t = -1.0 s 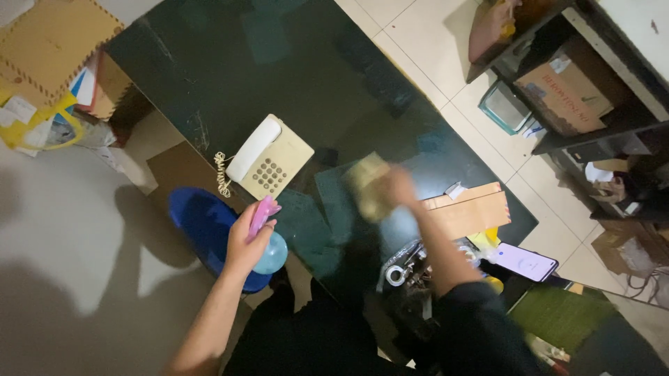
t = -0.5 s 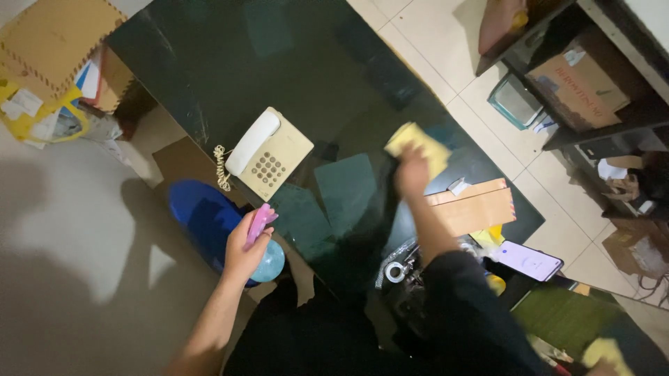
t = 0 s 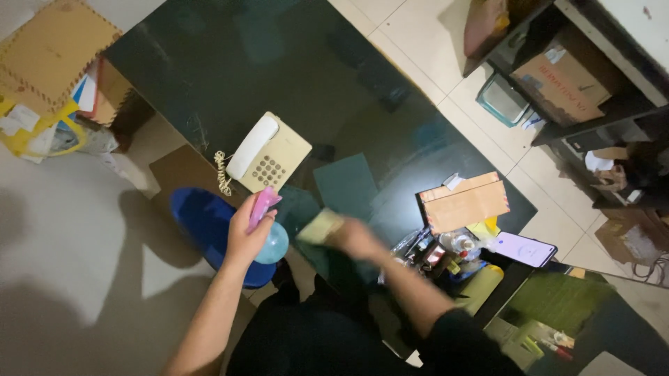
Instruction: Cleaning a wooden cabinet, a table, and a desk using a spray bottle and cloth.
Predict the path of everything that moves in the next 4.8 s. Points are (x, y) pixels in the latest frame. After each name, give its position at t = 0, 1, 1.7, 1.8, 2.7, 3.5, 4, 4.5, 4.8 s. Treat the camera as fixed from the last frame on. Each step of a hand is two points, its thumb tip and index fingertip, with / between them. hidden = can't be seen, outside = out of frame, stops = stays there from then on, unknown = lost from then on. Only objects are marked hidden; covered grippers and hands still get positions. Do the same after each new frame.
blue spray bottle with pink nozzle: (269, 229) (266, 230) (263, 238) (272, 233) (271, 220) (260, 212) (256, 220) (255, 203) (243, 212)
yellow cloth: (322, 229) (319, 205) (348, 194) (339, 195) (362, 179) (330, 207) (413, 143) (330, 192) (430, 116)
left hand: (270, 215)/(269, 191) (267, 217)/(263, 195) (265, 216)/(263, 198) (271, 210)/(269, 192) (277, 199)/(271, 181) (262, 193)/(257, 175) (261, 200)/(258, 184) (258, 183)/(256, 168) (249, 191)/(246, 173)
right hand: (339, 237)/(336, 233) (321, 226)/(306, 212) (376, 190)/(353, 183) (364, 192)/(344, 184) (369, 178)/(370, 168) (352, 217)/(351, 216) (400, 156)/(403, 138) (349, 199)/(346, 197) (416, 115)/(424, 100)

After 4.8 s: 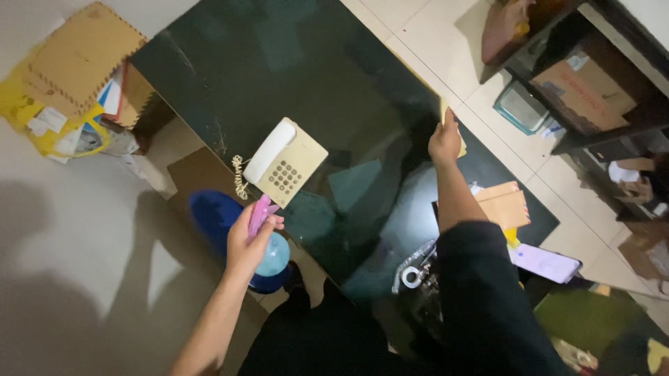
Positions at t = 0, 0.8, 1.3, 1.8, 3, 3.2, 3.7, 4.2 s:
blue spray bottle with pink nozzle: (268, 239) (278, 233) (279, 223) (289, 234) (270, 248) (274, 243) (314, 225) (349, 218)
yellow cloth: (452, 127) (378, 192) (433, 159) (373, 216) (342, 245) (339, 235) (414, 182) (500, 113)
left hand: (273, 218)/(269, 199) (280, 211)/(274, 191) (280, 201)/(275, 181) (295, 211)/(294, 192) (278, 225)/(277, 200) (283, 221)/(281, 197) (318, 199)/(312, 178) (348, 200)/(338, 183)
right hand: (436, 127)/(444, 111) (394, 195)/(393, 190) (421, 170)/(421, 152) (364, 231)/(360, 212) (389, 230)/(350, 211) (375, 223)/(341, 211) (435, 170)/(420, 164) (491, 108)/(510, 96)

